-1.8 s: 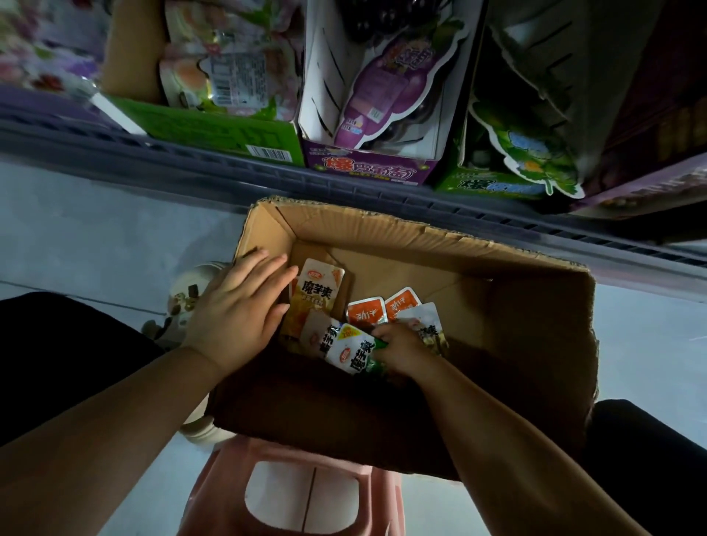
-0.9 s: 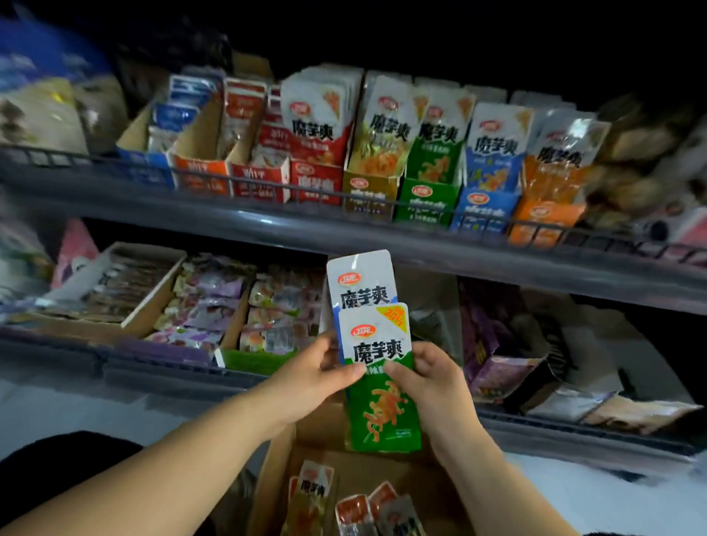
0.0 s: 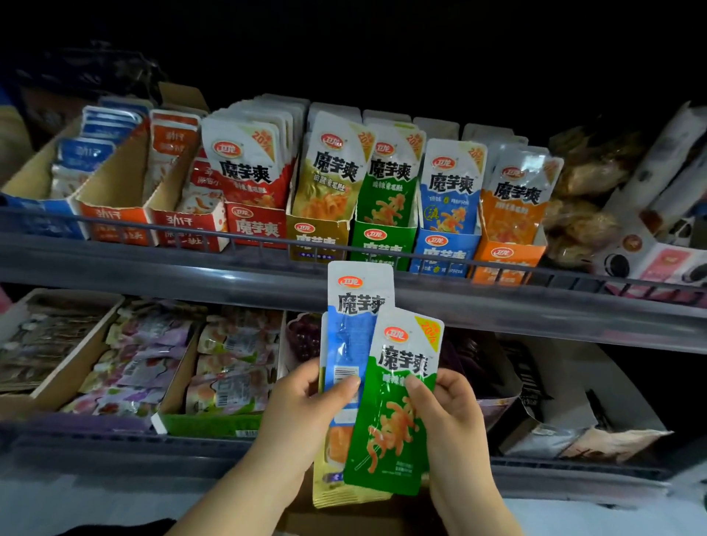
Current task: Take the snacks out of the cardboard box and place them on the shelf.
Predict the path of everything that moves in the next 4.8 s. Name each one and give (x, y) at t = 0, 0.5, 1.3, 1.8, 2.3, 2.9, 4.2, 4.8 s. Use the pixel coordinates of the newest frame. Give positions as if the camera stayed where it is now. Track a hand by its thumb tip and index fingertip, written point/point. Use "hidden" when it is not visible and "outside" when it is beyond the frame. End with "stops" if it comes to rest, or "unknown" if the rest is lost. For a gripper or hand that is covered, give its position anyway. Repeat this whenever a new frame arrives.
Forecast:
green konjac snack packet: (395, 400) (435, 325) (399, 147) (376, 170) stops
blue konjac snack packet: (353, 337) (341, 295) (292, 268) (268, 252) (294, 272) (340, 255) (492, 152) (458, 195)
yellow konjac snack packet: (333, 459) (318, 404) (263, 379) (237, 368) (264, 335) (292, 299) (299, 308) (300, 316)
left hand: (357, 374)/(362, 362) (332, 324)/(334, 314) (275, 301)/(276, 289) (241, 285)/(251, 277) (245, 323)/(265, 305) (274, 334)/(273, 315) (297, 302)/(299, 293) (295, 304)/(303, 297)
right hand: (402, 379)/(412, 380) (449, 313)/(453, 315) (426, 153)/(430, 152) (426, 174)/(457, 162) (270, 218)/(305, 204) (373, 225)/(362, 215) (530, 99)/(530, 85) (474, 182)/(481, 166)

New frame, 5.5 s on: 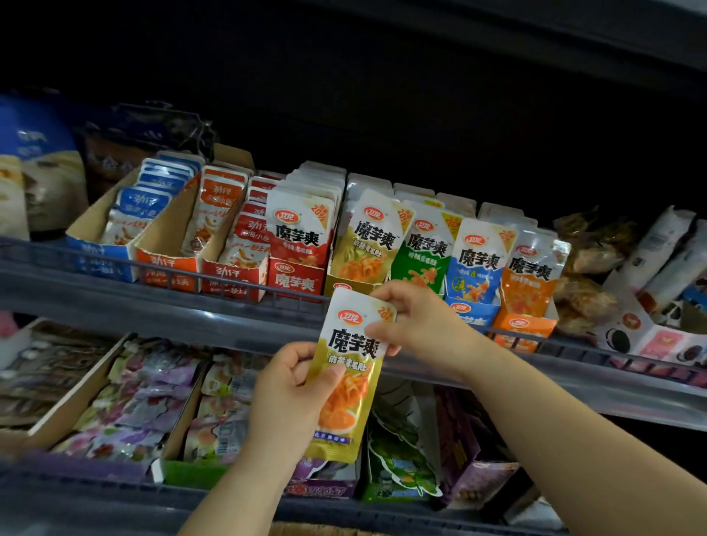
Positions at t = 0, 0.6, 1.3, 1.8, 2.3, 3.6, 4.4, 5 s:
yellow konjac snack packet: (348, 376) (394, 214) (362, 243) stops
left hand: (341, 358)/(337, 350) (352, 301)/(332, 245) (357, 312)/(341, 259) (323, 428)/(325, 418) outside/(231, 531) outside outside outside
right hand: (357, 331)/(361, 311) (429, 181)/(437, 171) (373, 237)/(381, 179) (378, 369)/(367, 368) outside outside outside outside

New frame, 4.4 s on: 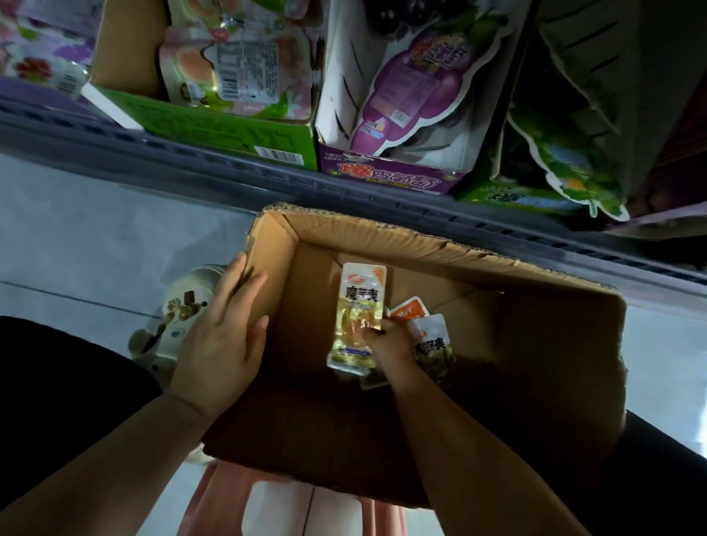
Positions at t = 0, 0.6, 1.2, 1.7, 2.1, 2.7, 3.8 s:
yellow konjac snack packet: (358, 316) (385, 316) (427, 325) (426, 318) (424, 316) (441, 347) hidden
yellow konjac snack packet: (433, 345) (433, 345) (433, 345) (437, 364) (441, 382) (449, 416) hidden
orange fish snack packet: (373, 379) (373, 379) (373, 379) (373, 379) (399, 358) (403, 404) hidden
left hand: (260, 317)/(259, 273) (262, 318)/(260, 274) (264, 315)/(258, 266) (264, 320)/(258, 272) (264, 317)/(258, 269) (277, 316)/(263, 262) unknown
right hand: (359, 326)/(360, 327) (367, 334)/(412, 327) (409, 339)/(416, 340) (408, 334)/(451, 319) (404, 334)/(421, 330) (411, 350)/(425, 337) unknown

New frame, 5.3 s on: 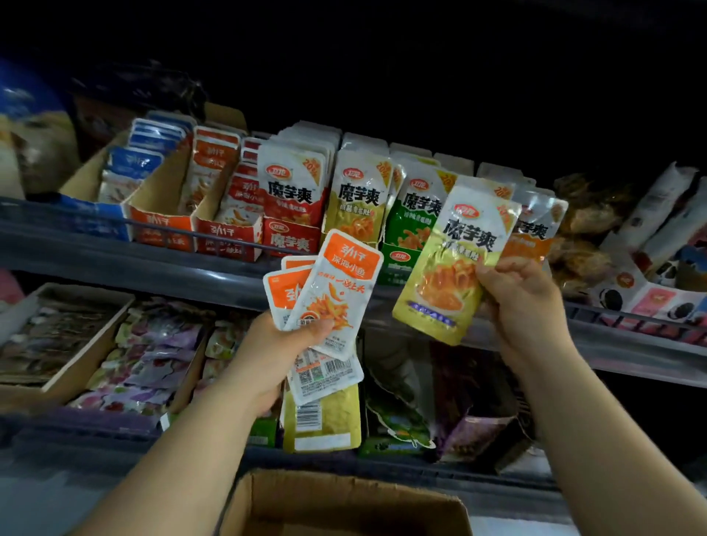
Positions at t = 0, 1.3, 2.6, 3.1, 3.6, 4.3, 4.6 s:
yellow konjac snack packet: (456, 261) (355, 198) stops
yellow konjac snack packet: (321, 418) (260, 382) (129, 358) (85, 372) (91, 373) (104, 352) (65, 367)
orange fish snack packet: (335, 294) (247, 246) (156, 127) (180, 174) (128, 144) stops
orange fish snack packet: (313, 356) (245, 323) (111, 282) (88, 296) (94, 292) (109, 250) (107, 260)
orange fish snack packet: (298, 263) (218, 223) (94, 213) (78, 225) (67, 225) (59, 249) (49, 246)
left hand: (336, 323)/(337, 308) (268, 282)/(267, 265) (122, 259)/(122, 254) (100, 272)/(93, 269) (110, 273)/(101, 266) (118, 278)/(101, 252) (90, 288)/(113, 261)
right hand: (477, 260)/(492, 264) (344, 221)/(353, 203) (212, 116)/(210, 110) (218, 150)/(218, 145) (74, 228)/(81, 216) (112, 196)/(112, 194) (151, 201)/(93, 172)

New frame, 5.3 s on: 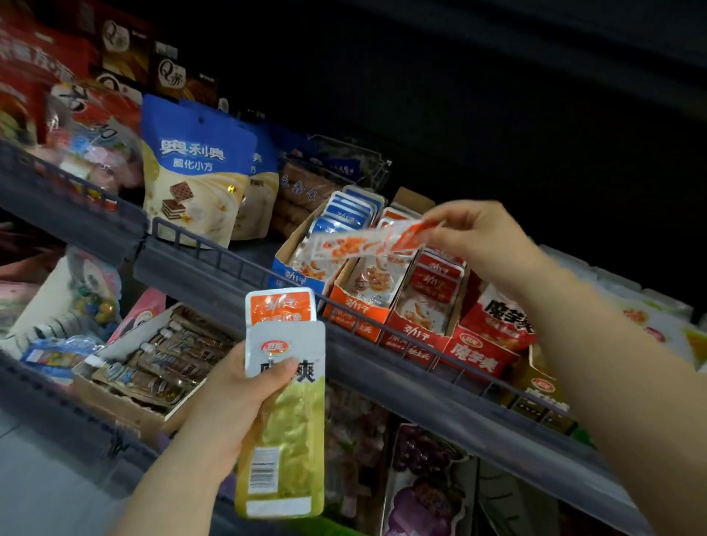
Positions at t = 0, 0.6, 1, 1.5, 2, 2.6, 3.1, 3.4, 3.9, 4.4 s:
yellow konjac snack packet: (283, 418) (282, 417) (289, 413) (290, 414) (335, 421) (551, 438) (603, 509) (635, 457) (615, 345) (593, 343)
orange fish snack packet: (370, 240) (390, 256) (376, 279) stops
orange fish snack packet: (279, 308) (286, 309) (294, 308) (290, 306) (319, 318) (507, 417) (524, 435) (529, 436) (488, 415) (432, 382)
left hand: (300, 362)/(299, 347) (298, 356)/(297, 341) (308, 355)/(306, 337) (311, 358)/(304, 337) (332, 342)/(332, 334) (557, 483)/(528, 423) (545, 473)/(562, 462) (536, 446)/(555, 445) (484, 407)/(490, 391) (428, 384)/(439, 378)
right hand: (411, 229)/(404, 224) (402, 202)/(383, 204) (372, 235)/(360, 228) (345, 257)/(343, 238) (368, 344)/(381, 357) (537, 369)/(560, 412) (619, 422)/(638, 401) (639, 432)/(649, 437) (622, 338)/(642, 364) (661, 340)/(697, 350)

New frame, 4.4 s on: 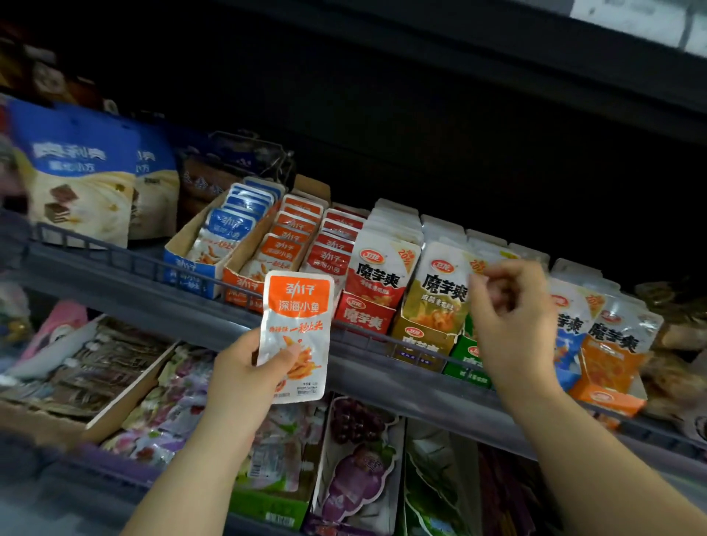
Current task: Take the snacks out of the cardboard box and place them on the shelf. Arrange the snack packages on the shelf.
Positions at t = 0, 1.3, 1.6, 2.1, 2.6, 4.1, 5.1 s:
orange fish snack packet: (295, 336) (265, 245) (265, 256) (265, 258) stops
left hand: (299, 341)/(303, 333) (231, 321)/(210, 277) (232, 325)/(214, 281) (238, 327)/(217, 282) (227, 354)/(221, 313) (230, 227)/(229, 235) (227, 236)/(236, 175)
right hand: (466, 273)/(477, 275) (271, 236)/(283, 218) (260, 256)/(286, 220) (257, 267)/(279, 221) (265, 292)/(269, 246) (268, 180)/(266, 181) (275, 191)/(270, 181)

